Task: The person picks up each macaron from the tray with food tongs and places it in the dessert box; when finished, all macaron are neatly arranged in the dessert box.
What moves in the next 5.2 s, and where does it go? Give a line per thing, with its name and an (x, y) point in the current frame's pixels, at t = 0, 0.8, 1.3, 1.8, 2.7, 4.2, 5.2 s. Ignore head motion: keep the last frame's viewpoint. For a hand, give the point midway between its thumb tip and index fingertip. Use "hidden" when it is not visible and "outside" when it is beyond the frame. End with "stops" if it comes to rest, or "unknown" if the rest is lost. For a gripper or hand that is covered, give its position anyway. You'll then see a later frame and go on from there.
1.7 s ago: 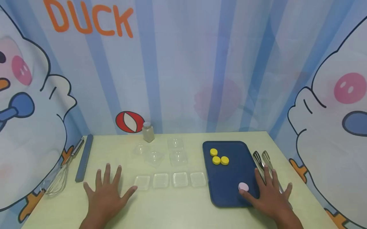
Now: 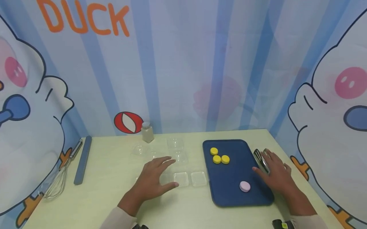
metal food tongs: (265, 166) (265, 166) (270, 170) (270, 170) (271, 171) (246, 168) (242, 168)
left hand: (177, 167) (190, 170) (192, 172) (193, 170) stops
right hand: (251, 157) (257, 160) (262, 162) (262, 168) (263, 168) (241, 162) (238, 164)

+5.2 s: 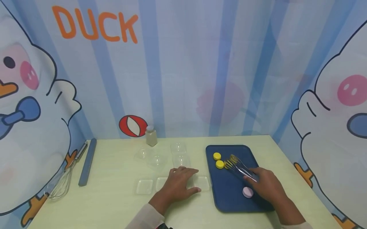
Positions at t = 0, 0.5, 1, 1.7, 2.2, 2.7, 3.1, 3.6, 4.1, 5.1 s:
metal food tongs: (245, 172) (246, 172) (246, 171) (237, 173) (229, 178) (223, 182) (222, 184) stops
yellow macaron: (229, 164) (229, 163) (231, 161) (220, 164) (212, 170) (205, 175) (204, 178) (204, 179) stops
right hand: (242, 169) (242, 170) (242, 168) (233, 171) (226, 175) (221, 179) (219, 181) (219, 182) stops

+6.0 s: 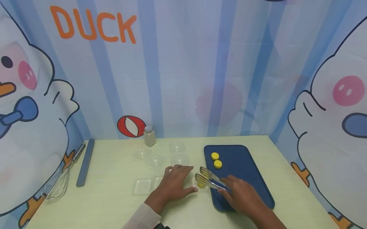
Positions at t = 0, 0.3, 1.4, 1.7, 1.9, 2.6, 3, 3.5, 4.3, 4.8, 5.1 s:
metal food tongs: (218, 183) (222, 178) (234, 171) (233, 171) (233, 171) (233, 171) (233, 171) (232, 171) (226, 171) (219, 174) (212, 175)
yellow macaron: (218, 164) (218, 164) (218, 164) (218, 164) (218, 164) (218, 164) (219, 164) (218, 163) (211, 163) (204, 163) (198, 166)
left hand: (194, 173) (188, 173) (182, 174) stops
right hand: (216, 181) (219, 176) (232, 169) (231, 169) (230, 170) (230, 170) (230, 170) (229, 170) (223, 170) (217, 171) (211, 172)

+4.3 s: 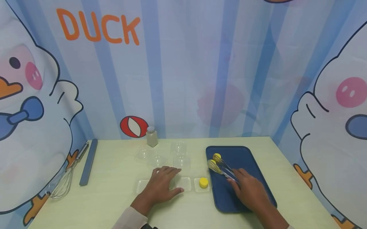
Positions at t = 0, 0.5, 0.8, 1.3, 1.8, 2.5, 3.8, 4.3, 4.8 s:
metal food tongs: (228, 172) (221, 175) (214, 176) (205, 180) (201, 182) (200, 182) (207, 175) (216, 170) (224, 164)
yellow macaron: (213, 163) (206, 164) (199, 167) (189, 173) (186, 177) (184, 180) stops
left hand: (182, 174) (182, 174) (182, 174) (181, 175) (181, 175) (181, 174) (174, 174) (168, 174) (165, 176)
right hand: (225, 171) (219, 172) (213, 173) (205, 177) (201, 180) (200, 181) (205, 172) (214, 167) (222, 162)

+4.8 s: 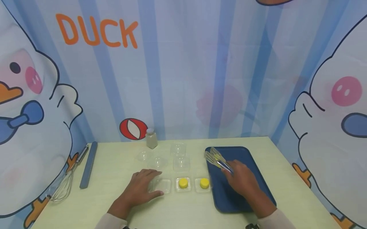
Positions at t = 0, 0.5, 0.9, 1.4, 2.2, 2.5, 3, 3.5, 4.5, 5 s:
metal food tongs: (224, 165) (227, 163) (227, 163) (227, 163) (224, 162) (220, 162) (208, 168) (196, 174) (179, 182) (176, 184)
yellow macaron: (216, 158) (216, 158) (216, 158) (217, 157) (215, 154) (210, 154) (196, 159) (182, 167) (164, 178) (162, 182)
right hand: (221, 162) (225, 162) (226, 164) (225, 165) (222, 162) (219, 161) (208, 167) (197, 173) (182, 181) (179, 183)

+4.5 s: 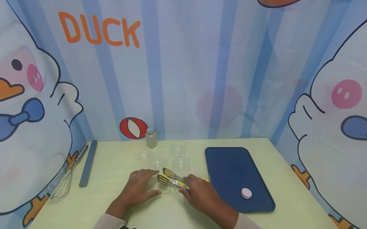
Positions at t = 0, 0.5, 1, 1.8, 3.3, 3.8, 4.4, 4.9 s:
metal food tongs: (178, 182) (176, 184) (177, 184) (192, 179) (247, 185) (261, 191) stops
left hand: (162, 176) (162, 176) (162, 177) (153, 176) (147, 179) stops
right hand: (181, 181) (179, 183) (179, 182) (193, 177) (244, 184) (254, 188) stops

